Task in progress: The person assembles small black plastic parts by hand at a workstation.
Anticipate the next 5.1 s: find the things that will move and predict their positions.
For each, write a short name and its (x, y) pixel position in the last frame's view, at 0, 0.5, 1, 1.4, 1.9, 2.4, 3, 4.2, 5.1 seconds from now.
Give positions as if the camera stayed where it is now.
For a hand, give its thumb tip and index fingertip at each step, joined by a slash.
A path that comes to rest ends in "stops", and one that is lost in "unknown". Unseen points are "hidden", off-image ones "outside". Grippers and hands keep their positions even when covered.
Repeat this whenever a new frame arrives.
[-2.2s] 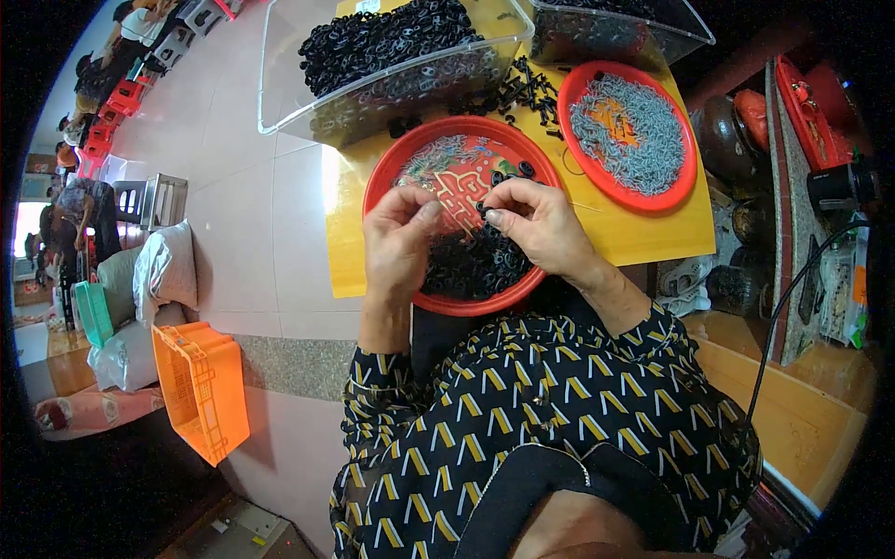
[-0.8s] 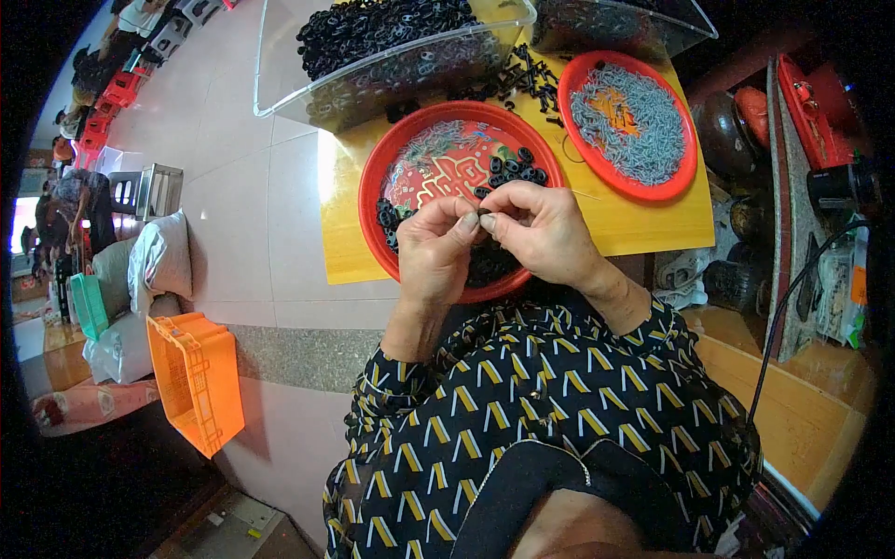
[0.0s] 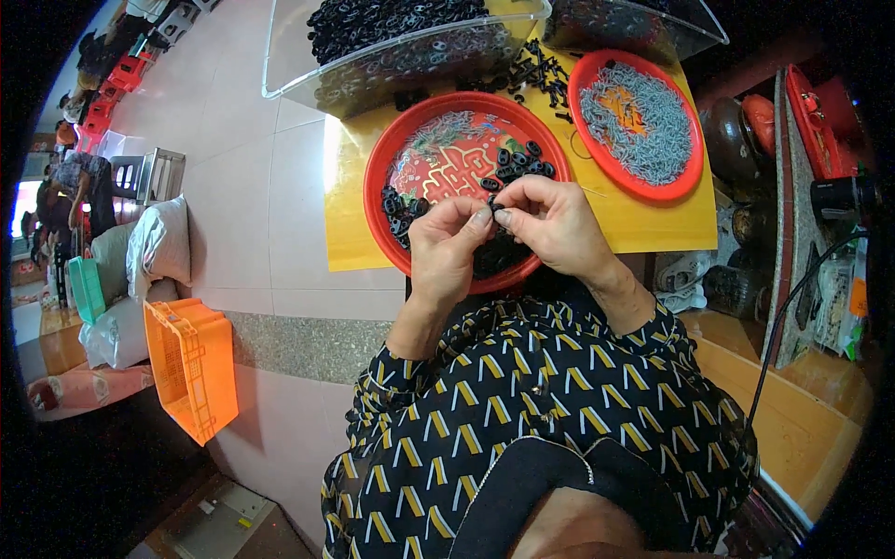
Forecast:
black plastic oval piece: hidden hidden hidden (467, 207) (473, 208) (471, 211) (480, 217) (490, 223) (479, 211)
left hand: (487, 212)/(491, 211) (490, 216)/(491, 211) (420, 204)/(420, 200) (464, 216)/(459, 212) (478, 215)/(473, 198) (474, 224)/(468, 195) (482, 233)/(477, 200) (490, 235)/(488, 213) (482, 224)/(477, 193)

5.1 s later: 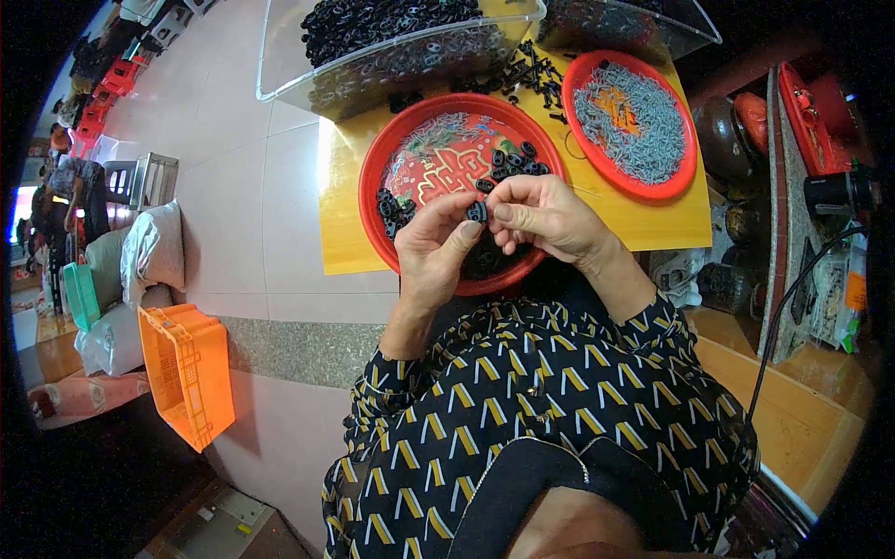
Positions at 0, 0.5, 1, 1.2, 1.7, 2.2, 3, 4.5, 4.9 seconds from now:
small black plastic ring: hidden hidden hidden hidden (502, 198) (507, 215) (483, 217) (540, 192) (528, 195)
thin metal pin: hidden hidden hidden hidden hidden hidden (470, 211) hidden (521, 198)
left hand: (478, 225)/(473, 194) (399, 222)/(395, 205) (381, 211)/(378, 197) (383, 212)/(380, 198) (419, 189)/(422, 176) (432, 193)/(437, 187) (457, 209)/(463, 209) (473, 183)/(474, 172) (473, 193)/(471, 181)
right hand: (501, 207)/(490, 211) outside (422, 202)/(412, 193) (422, 202)/(411, 197) (509, 201)/(503, 194) (511, 216)/(507, 211) (487, 221)/(486, 208) (542, 192)/(538, 180) (532, 200)/(526, 190)

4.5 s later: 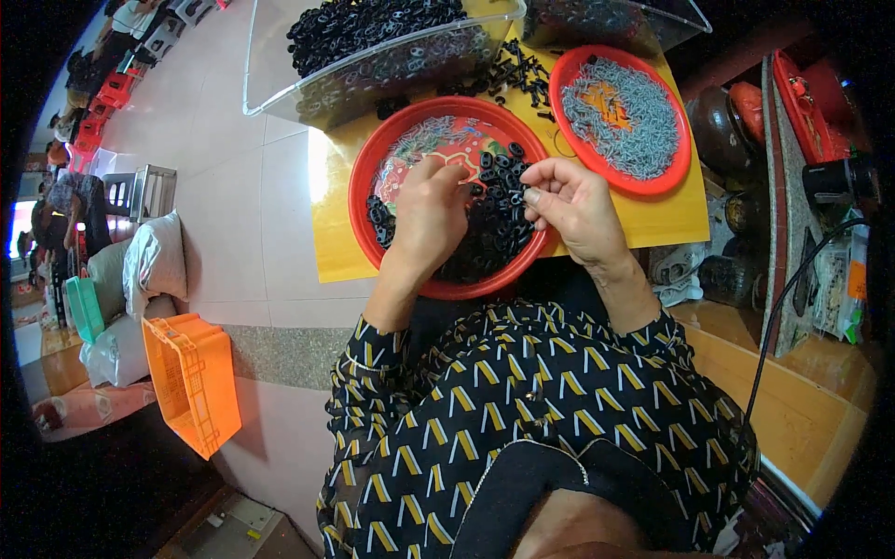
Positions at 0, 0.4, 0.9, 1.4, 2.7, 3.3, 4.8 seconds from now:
small black plastic ring: (527, 193) (515, 197) (489, 215) (479, 209) (472, 220) (479, 226) hidden
black plastic oval piece: hidden (471, 189) (465, 209) (452, 219) (466, 223) (474, 227) hidden
thin metal pin: hidden (508, 200) (480, 213) hidden hidden hidden hidden
left hand: (461, 187)/(461, 176) (461, 197)/(459, 185) (464, 214)/(459, 201) (445, 224)/(445, 201) (462, 230)/(465, 207) (469, 233)/(472, 215) (388, 224)/(380, 206)
right hand: (529, 193)/(525, 181) (519, 201)/(513, 192) (494, 217)/(484, 206) (486, 215)/(484, 203) (482, 225)/(480, 216) (479, 229)/(485, 221) (480, 149)/(477, 140)

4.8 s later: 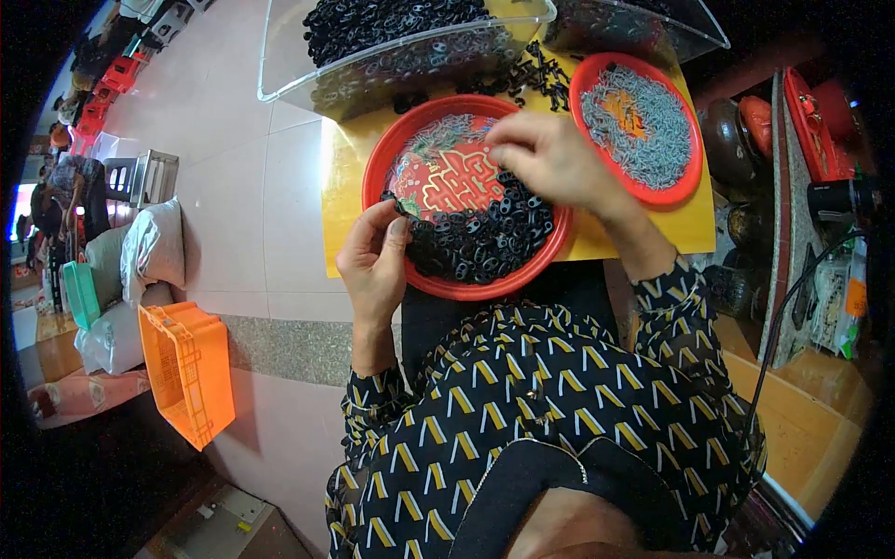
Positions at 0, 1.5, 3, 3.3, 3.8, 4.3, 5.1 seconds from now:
left hand: (401, 222)/(393, 203) (440, 175)/(439, 167) (453, 170)/(463, 178) (453, 174)/(464, 178) (442, 176)/(447, 179) (453, 185)/(457, 184) (460, 196)/(460, 200)
right hand: (500, 151)/(497, 141) (504, 198)/(494, 188) (462, 186)/(466, 190) (463, 189)/(467, 193) (467, 185)/(470, 182) (464, 181)/(471, 192) (468, 183)/(475, 189)

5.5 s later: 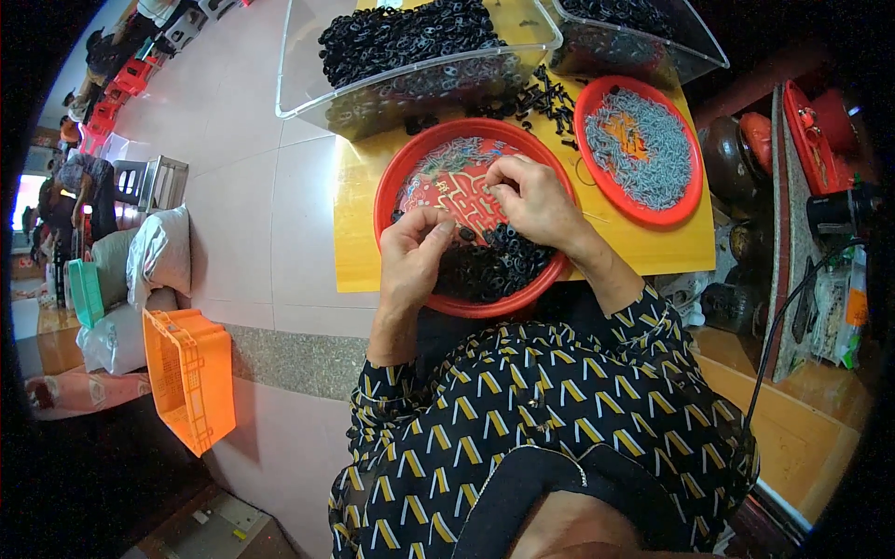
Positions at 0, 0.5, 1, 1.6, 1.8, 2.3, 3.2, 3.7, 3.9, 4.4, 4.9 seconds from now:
small black plastic ring: hidden (492, 229) (492, 239) (494, 240) (495, 240) (497, 238) (519, 231) (503, 235) (492, 240) (499, 240) (501, 243)
black plastic oval piece: hidden hidden hidden hidden hidden hidden (470, 234) (476, 239) (481, 243) (477, 245) (484, 248)
thin metal pin: (456, 224) (485, 230) (485, 238) (487, 240) hidden hidden hidden hidden hidden hidden hidden
left hand: (450, 224)/(452, 224) (479, 235)/(484, 226) (478, 241)/(483, 236) (481, 245)/(488, 244) (485, 247)/(489, 247) (490, 245)/(489, 245) (463, 235)/(461, 223) (474, 248)/(473, 227) (482, 249)/(483, 231) (475, 251)/(475, 229) (482, 259)/(482, 235)
right hand: (497, 184)/(496, 182) (490, 230)/(483, 221) (499, 240)/(492, 230) (501, 246)/(499, 237) (502, 245)/(502, 241) (501, 241)/(499, 237) (520, 233)/(516, 226) (507, 240)/(502, 233) (496, 243)/(491, 236) (503, 245)/(503, 237) (506, 251)/(505, 241)

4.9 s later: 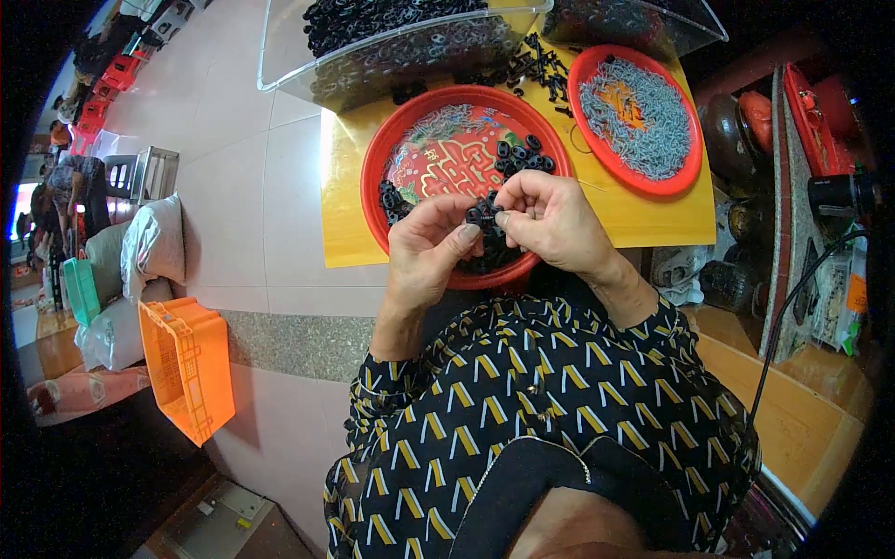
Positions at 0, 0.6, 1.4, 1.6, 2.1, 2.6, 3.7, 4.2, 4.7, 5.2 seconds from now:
left hand: (474, 229)/(473, 204) (478, 231)/(477, 206) (486, 228)/(485, 207) (478, 223)/(473, 196) (473, 228)/(466, 199) (475, 230)/(472, 201) (418, 210)/(430, 200) (430, 204)/(435, 193) (418, 187)/(423, 175) (446, 185)/(449, 169)
right hand: (499, 220)/(498, 209) (492, 223)/(489, 214) (491, 223)/(493, 215) (493, 204)/(488, 205) (488, 215)/(483, 219) (490, 206)/(482, 214) (477, 193)/(470, 185) (465, 199)/(457, 185) (510, 182)/(500, 175) (521, 188)/(519, 185)

